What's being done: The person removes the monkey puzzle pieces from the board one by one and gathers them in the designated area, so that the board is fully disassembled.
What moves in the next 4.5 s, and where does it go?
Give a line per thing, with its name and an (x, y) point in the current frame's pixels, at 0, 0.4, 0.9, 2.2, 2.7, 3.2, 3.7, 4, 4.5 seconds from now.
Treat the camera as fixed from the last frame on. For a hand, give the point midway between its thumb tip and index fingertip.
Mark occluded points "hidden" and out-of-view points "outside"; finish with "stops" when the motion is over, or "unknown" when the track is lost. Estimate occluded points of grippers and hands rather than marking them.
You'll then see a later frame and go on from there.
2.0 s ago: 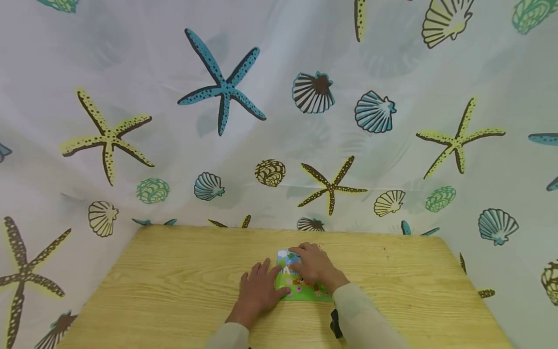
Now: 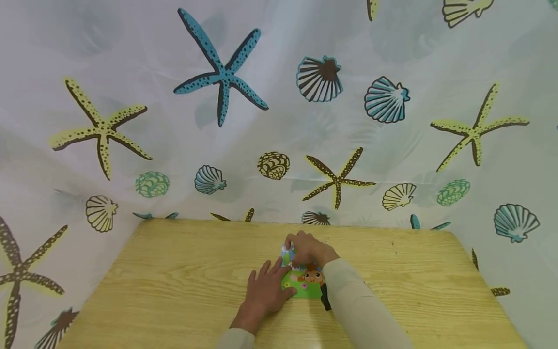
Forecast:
puzzle corner piece with cloud and sky: (288, 254) (289, 254) (292, 254) (321, 306) (315, 318) stops
right hand: (274, 249) (274, 247) (282, 236) (302, 286) (296, 296) (290, 251) (283, 246) stops

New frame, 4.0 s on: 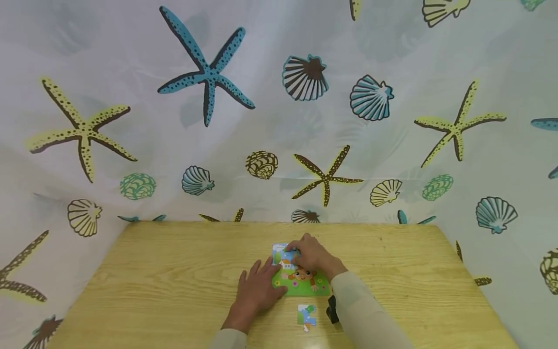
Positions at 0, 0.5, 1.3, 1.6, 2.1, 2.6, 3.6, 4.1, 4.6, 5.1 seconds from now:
puzzle edge piece with branch and monkey tail: (294, 252) (295, 251) (298, 251) (299, 250) (304, 247) (322, 275) (332, 313) stops
right hand: (274, 247) (276, 245) (279, 244) (279, 244) (286, 237) (301, 263) (307, 279) (292, 250) (289, 250) (290, 240)

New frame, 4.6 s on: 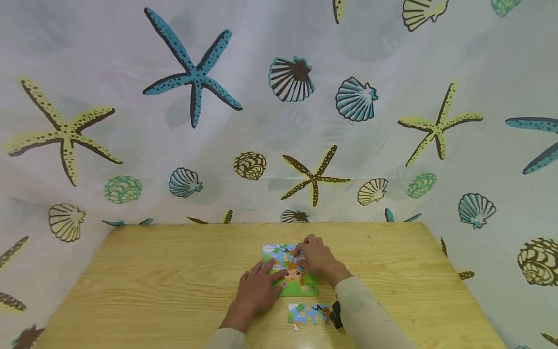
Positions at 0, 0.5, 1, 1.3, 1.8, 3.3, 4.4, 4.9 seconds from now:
puzzle corner piece with branch and leaves: (302, 252) (303, 253) (322, 263) (337, 287) (347, 314) hidden hidden (341, 315)
puzzle edge piece with small house: (276, 266) (276, 266) (276, 266) (276, 266) (276, 266) (276, 266) (276, 261) (292, 303)
right hand: (280, 251) (281, 241) (298, 252) (310, 271) (320, 297) (260, 259) (267, 250) (281, 285)

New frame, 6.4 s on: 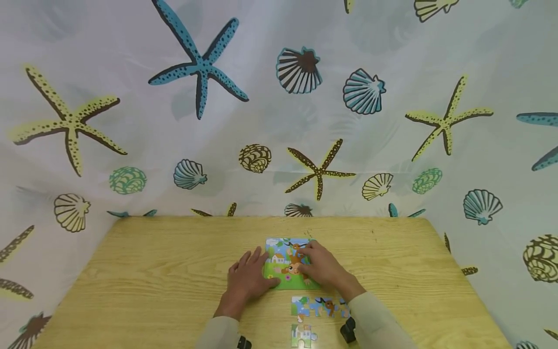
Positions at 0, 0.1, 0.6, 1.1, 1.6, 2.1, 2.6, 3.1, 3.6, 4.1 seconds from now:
puzzle center piece with monkey face: (294, 264) (294, 264) (294, 264) (294, 263) (294, 261) (295, 262) (322, 305) (327, 333) stops
right hand: (281, 251) (279, 250) (278, 251) (277, 252) (276, 250) (279, 243) (301, 280) (306, 309) (304, 286) (290, 253)

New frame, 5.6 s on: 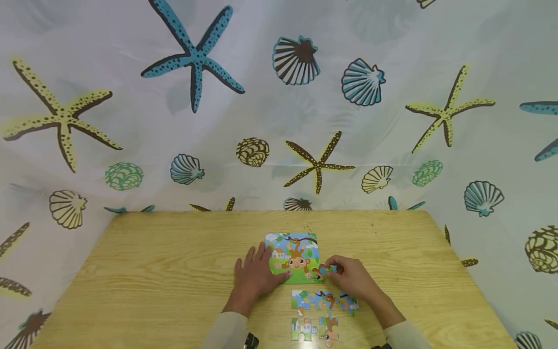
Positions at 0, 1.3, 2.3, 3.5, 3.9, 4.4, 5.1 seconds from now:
puzzle edge piece with monkey ear and bushes: (323, 272) (351, 328) hidden hidden hidden (351, 331) (351, 331)
green puzzle corner piece with flowers: (276, 270) (276, 270) (276, 270) (274, 270) (280, 266) (294, 320) hidden
left hand: (265, 249) (264, 248) (257, 258) (256, 258) unknown
right hand: (305, 261) (325, 304) (261, 257) (262, 256) (269, 248) (277, 295) (284, 330)

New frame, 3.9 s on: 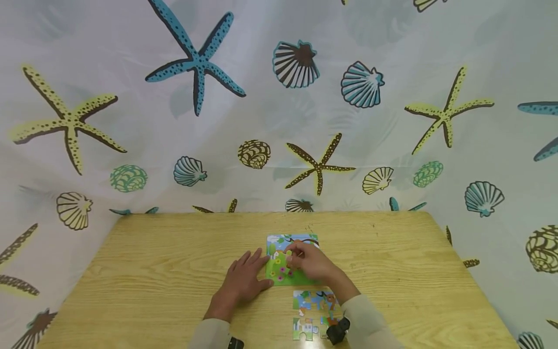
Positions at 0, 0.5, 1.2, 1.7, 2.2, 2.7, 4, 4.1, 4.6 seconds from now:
green puzzle corner piece with flowers: (282, 267) (295, 320) hidden hidden (306, 344) stops
green puzzle edge piece with monkey chin and flower: (295, 278) (295, 278) (295, 278) (295, 278) (295, 278) (294, 275) (322, 309) (324, 321) (332, 348)
right hand: (271, 248) (278, 295) (286, 330) (287, 282) (277, 262) (276, 262) (304, 291) (306, 301) (312, 332)

